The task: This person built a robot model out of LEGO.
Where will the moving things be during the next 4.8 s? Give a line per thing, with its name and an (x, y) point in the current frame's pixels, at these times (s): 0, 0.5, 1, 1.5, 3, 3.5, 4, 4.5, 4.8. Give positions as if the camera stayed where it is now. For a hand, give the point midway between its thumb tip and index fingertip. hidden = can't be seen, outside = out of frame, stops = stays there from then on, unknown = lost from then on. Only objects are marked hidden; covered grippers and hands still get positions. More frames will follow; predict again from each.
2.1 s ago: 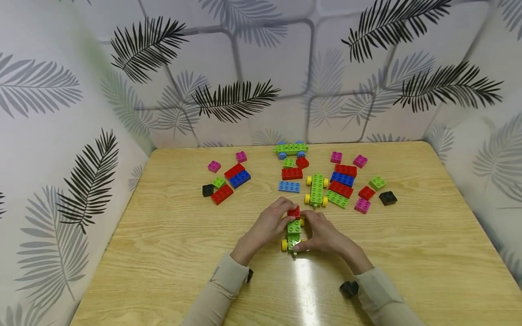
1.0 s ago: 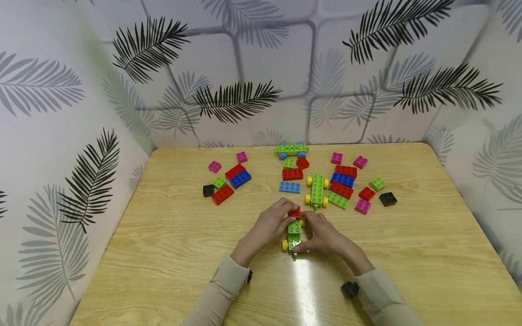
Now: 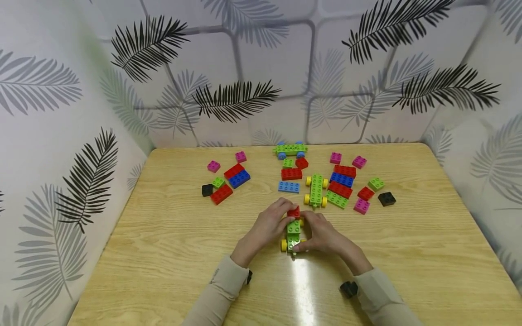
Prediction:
green toy car with yellow wheels and red top brick: (293, 232) (293, 231) (293, 231) (293, 232) (253, 207) (245, 200) stops
left hand: (295, 209) (295, 209) (294, 209) (294, 209) (257, 189) (250, 183) (248, 180) (250, 181) (259, 194)
right hand: (293, 225) (293, 225) (293, 225) (292, 225) (311, 242) (316, 233) (319, 190) (313, 185) (314, 186)

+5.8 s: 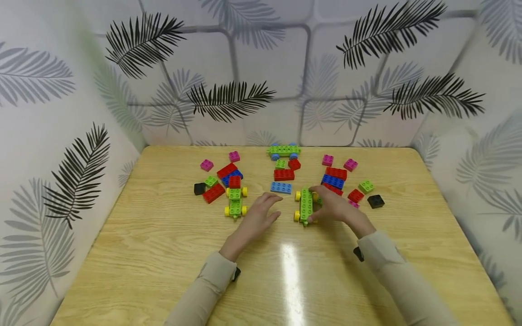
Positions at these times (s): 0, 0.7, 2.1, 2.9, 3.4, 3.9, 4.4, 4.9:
green car base with yellow wheels: (306, 206) (305, 220) (303, 228) stops
small pink square brick: (354, 204) (354, 204) (354, 204) (352, 207) (348, 207) (341, 203) (307, 217) (302, 219)
left hand: (282, 202) (299, 213) (300, 220) (300, 221) unknown
right hand: (305, 201) (306, 214) (313, 214) (347, 206) (344, 205) (336, 203) (306, 214) (301, 216)

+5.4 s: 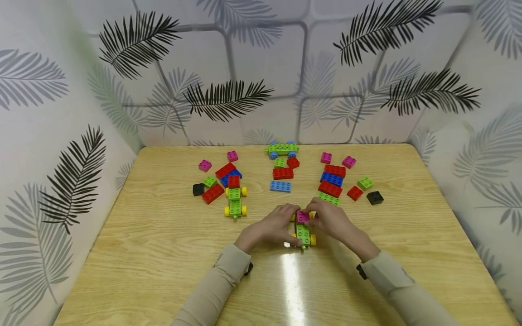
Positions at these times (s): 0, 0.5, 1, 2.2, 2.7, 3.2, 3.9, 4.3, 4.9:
right hand: (303, 215) (302, 215) (302, 216) (303, 215) (302, 215) (301, 214) (326, 204) (329, 203) (325, 201)

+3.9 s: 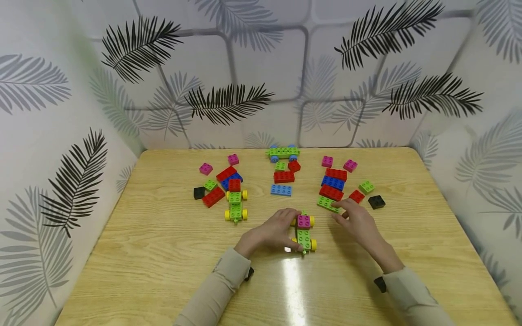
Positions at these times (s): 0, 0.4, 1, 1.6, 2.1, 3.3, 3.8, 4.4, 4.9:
flat green rectangular plate: (329, 204) (328, 204) (327, 205) (320, 215) (322, 215) (305, 225) stops
right hand: (327, 208) (331, 207) (326, 205) (313, 213) (315, 212) (299, 222) stops

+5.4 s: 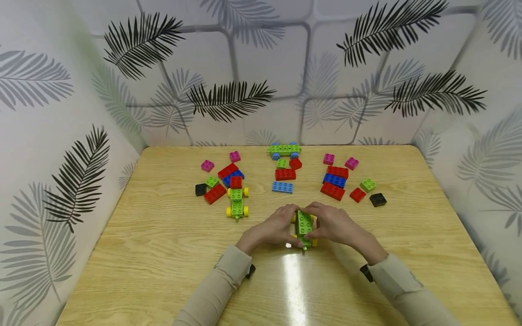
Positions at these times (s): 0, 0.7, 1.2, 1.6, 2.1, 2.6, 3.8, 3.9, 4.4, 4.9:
right hand: (300, 220) (300, 219) (302, 213) (301, 214) (300, 216) (300, 216) (320, 196) (337, 186) (360, 180) (356, 183)

